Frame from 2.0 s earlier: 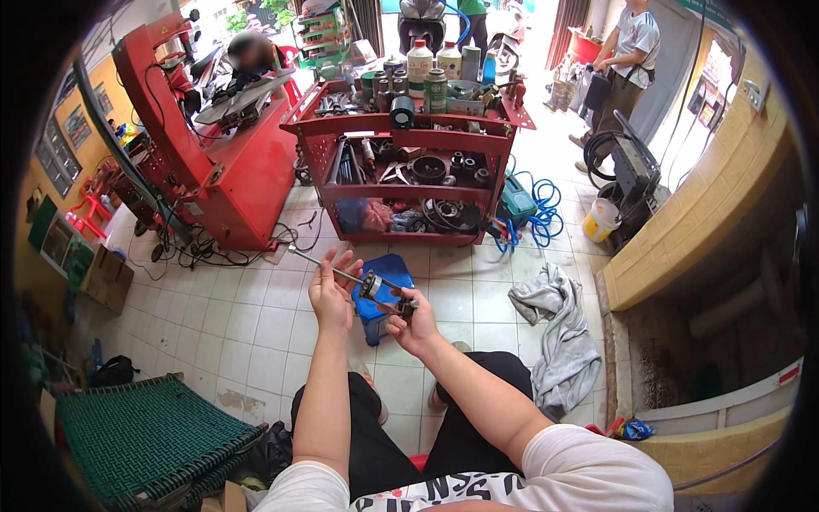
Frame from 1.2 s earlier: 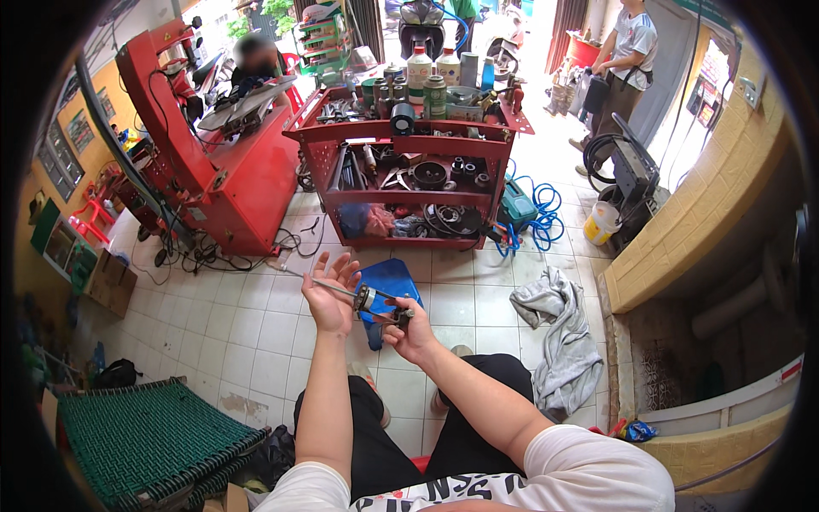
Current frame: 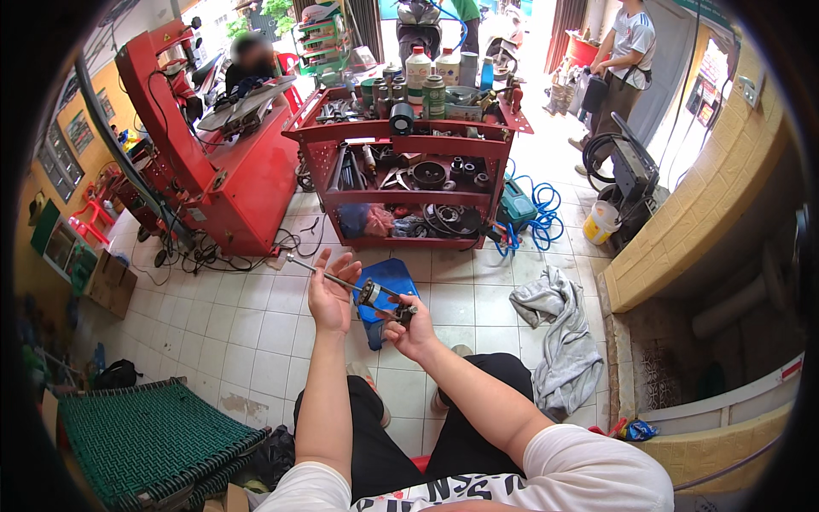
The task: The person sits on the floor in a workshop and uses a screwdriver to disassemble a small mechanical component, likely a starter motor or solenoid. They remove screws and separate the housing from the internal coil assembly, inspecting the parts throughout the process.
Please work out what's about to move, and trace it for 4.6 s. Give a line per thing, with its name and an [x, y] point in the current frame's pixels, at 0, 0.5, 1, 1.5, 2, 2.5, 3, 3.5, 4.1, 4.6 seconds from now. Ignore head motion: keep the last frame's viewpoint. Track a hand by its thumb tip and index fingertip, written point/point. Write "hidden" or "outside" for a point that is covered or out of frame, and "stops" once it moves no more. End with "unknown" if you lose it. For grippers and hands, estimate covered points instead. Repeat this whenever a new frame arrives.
left hand: [314, 267]/[330, 249] [321, 264]/[322, 272] [304, 271]/[323, 254] [323, 263]/[323, 264] [325, 264]/[327, 256] [334, 265]/[327, 261] [335, 264]/[334, 257] stops

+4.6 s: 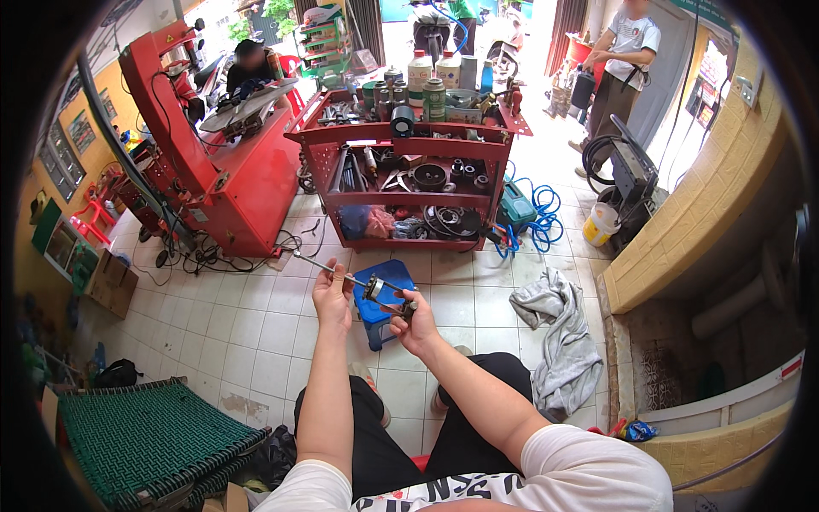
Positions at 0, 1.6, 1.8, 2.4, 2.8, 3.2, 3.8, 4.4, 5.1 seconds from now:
long steel bolt: [330, 270] [338, 266] [333, 264] [328, 273] [314, 283] [317, 281] [324, 271] [312, 288] [321, 274]
left hand: [338, 265]/[336, 259] [336, 264]/[337, 253] [335, 266]/[332, 258] [333, 266]/[332, 272] [320, 265]/[319, 274] [317, 265]/[331, 254] [328, 261]/[332, 258] [300, 274]/[323, 274] [320, 262]/[325, 263]
right hand: [409, 290]/[398, 294] [411, 290]/[401, 294] [409, 290]/[399, 293] [407, 290]/[399, 294] [399, 295]/[390, 298] [400, 300]/[388, 305] [405, 295]/[393, 299] [395, 302]/[384, 307] [403, 293]/[391, 298]

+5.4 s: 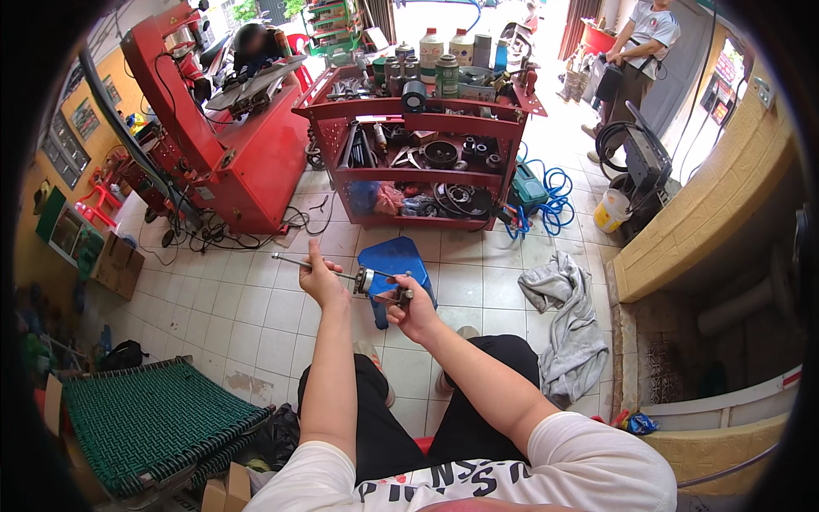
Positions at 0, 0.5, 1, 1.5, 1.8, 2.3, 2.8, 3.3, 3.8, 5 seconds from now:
long steel bolt: [315, 268] [322, 255] [324, 272] [356, 269] [371, 278] [371, 262] [370, 259] [380, 251] [339, 250] [340, 239]
metal puller assembly with toothed ring: [383, 287] [390, 281] [406, 267] [411, 261] [422, 248] [427, 244] [415, 251] [408, 256] [367, 239] [364, 237]
small blue plastic stool: [394, 274] [394, 274] [394, 274] [394, 274] [394, 274] [394, 274] [394, 274] [394, 274] [394, 274] [450, 264]
left hand: [311, 242]/[319, 258] [309, 246]/[325, 235] [317, 249]/[323, 251] [350, 257]/[361, 253] [366, 265]/[373, 259] [371, 250]/[376, 250] [367, 241]/[373, 247] [389, 238]/[406, 241] [344, 223]/[350, 226] [353, 218]/[352, 227]
right hand: [402, 277]/[391, 281] [409, 274]/[396, 279] [425, 263]/[412, 265] [431, 256]/[419, 258] [443, 247]/[430, 248] [448, 244]/[435, 246] [436, 249]/[424, 254] [429, 248]/[420, 252] [420, 237]/[412, 242] [488, 220]/[480, 226]

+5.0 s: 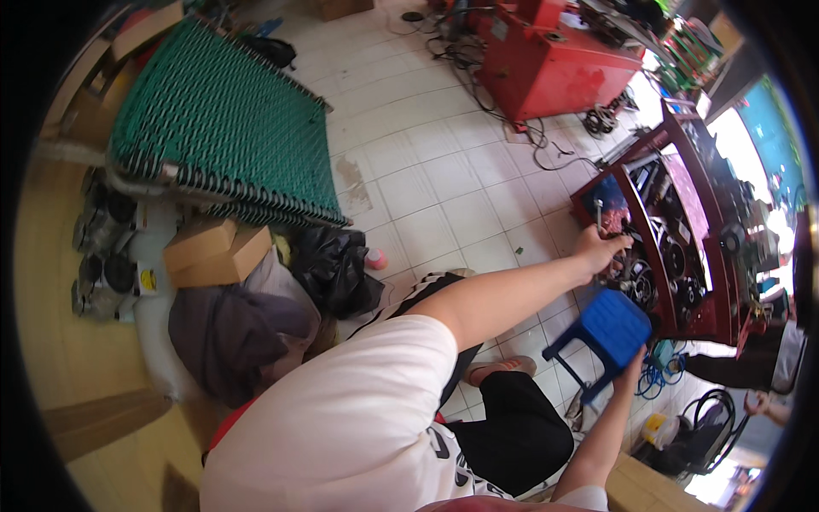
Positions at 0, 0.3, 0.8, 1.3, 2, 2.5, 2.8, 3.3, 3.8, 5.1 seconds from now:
long steel bolt: [601, 233] [601, 244] [596, 258] [592, 249] [612, 275] [616, 270] [625, 282] [599, 276] [595, 269] [596, 259]
metal puller assembly with toothed ring: [616, 260] [615, 264] [611, 278] [606, 267] [612, 302] [627, 287] [634, 300] [614, 299] [612, 296] [604, 288]
small blue plastic stool: [604, 338] [641, 410] [719, 442] [735, 435] [747, 416] stops
left hand: [631, 241]/[617, 240] [634, 247]/[617, 245] [625, 252]/[621, 259] [620, 246]/[613, 247] [630, 297]/[619, 277] [637, 252]/[638, 265] [649, 273]/[645, 279] [626, 273]/[619, 276] [623, 262]/[617, 271] [622, 266]/[615, 271]
right hand: [645, 347]/[635, 338] [678, 433]/[669, 417] [733, 470]/[729, 456] [755, 445]/[745, 460] [620, 314]/[621, 305] [647, 322]/[624, 307] [639, 323]/[631, 313] [632, 318]/[624, 313] [630, 321]/[624, 308] [612, 316]/[604, 315]

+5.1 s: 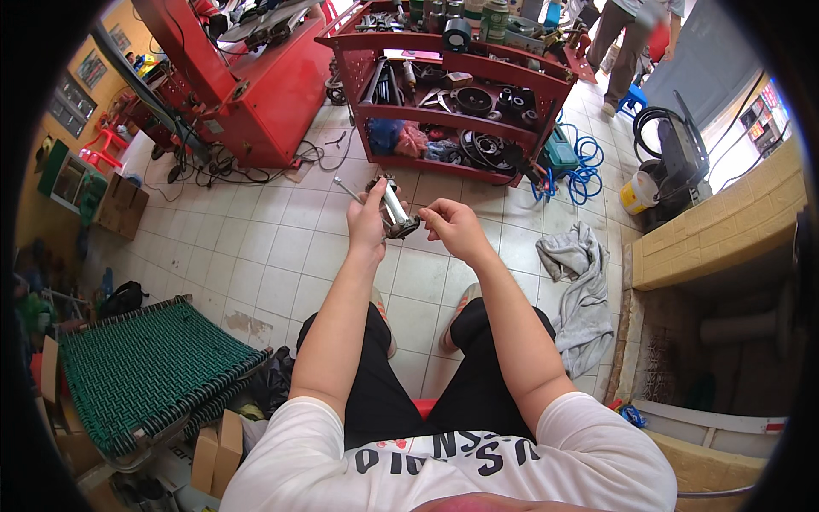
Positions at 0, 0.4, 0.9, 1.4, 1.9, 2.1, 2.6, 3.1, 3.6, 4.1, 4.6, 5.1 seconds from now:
long steel bolt: [361, 202] [360, 200] [361, 202] [363, 203] [370, 201] [373, 202] [370, 204] [377, 201] [367, 214] [368, 217] [352, 221] [377, 251]
metal puller assembly with toothed ring: [392, 207] [393, 207] [393, 208] [395, 209] [403, 212] [406, 213] [394, 206] [399, 202] [390, 210] [389, 210] [369, 217] [388, 255]
left hand: [380, 181]/[389, 187] [380, 180]/[389, 186] [382, 181]/[389, 187] [383, 182]/[391, 188] [393, 184]/[394, 189] [398, 186]/[399, 190] [375, 178]/[392, 182] [383, 176]/[398, 180] [372, 182]/[386, 184] [369, 181]/[388, 185] [349, 187]/[375, 189] [376, 220]/[398, 226]
right hand: [422, 213]/[423, 218] [423, 212]/[426, 218] [426, 210]/[427, 223] [424, 214]/[426, 220] [425, 205]/[415, 217] [431, 200]/[416, 217] [452, 184]/[431, 205] [445, 177]/[427, 196] [453, 188]/[435, 208] [455, 185]/[432, 203] [538, 245]/[519, 258] [600, 354]/[584, 357]

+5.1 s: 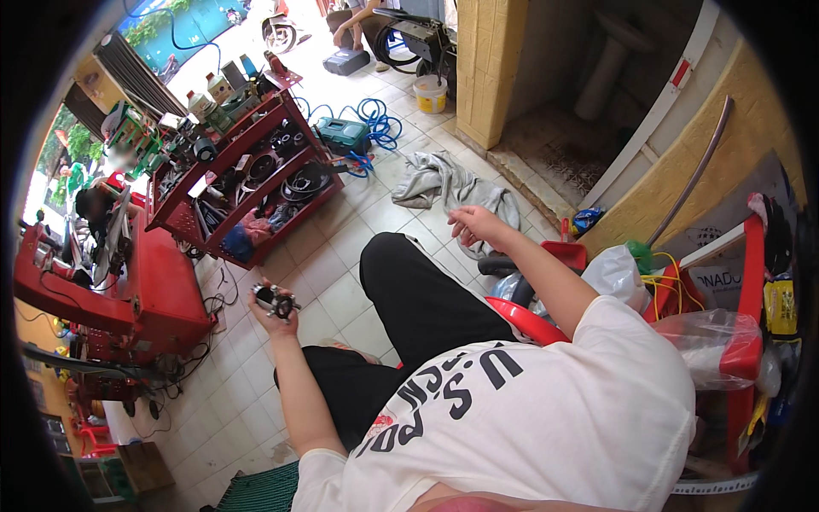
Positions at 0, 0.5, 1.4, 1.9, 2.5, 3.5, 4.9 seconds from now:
long steel bolt: [267, 305] [274, 313] [272, 297] [275, 296] [290, 304] [295, 303] [283, 298]
metal puller assembly with toothed ring: [275, 301] [275, 302] [296, 299] [288, 293] [284, 266] stops
left hand: [250, 289]/[263, 281] [253, 297]/[265, 291] [280, 284]/[283, 282] [260, 290]/[285, 278] [278, 294]/[285, 288] [287, 290]/[293, 289] [274, 286]/[283, 288]
right hand: [449, 211]/[450, 225] [391, 218]/[393, 229] [290, 309]/[294, 287] [285, 297]/[292, 283] [277, 268]/[283, 260] [277, 258]/[282, 255] [276, 266]/[290, 261]

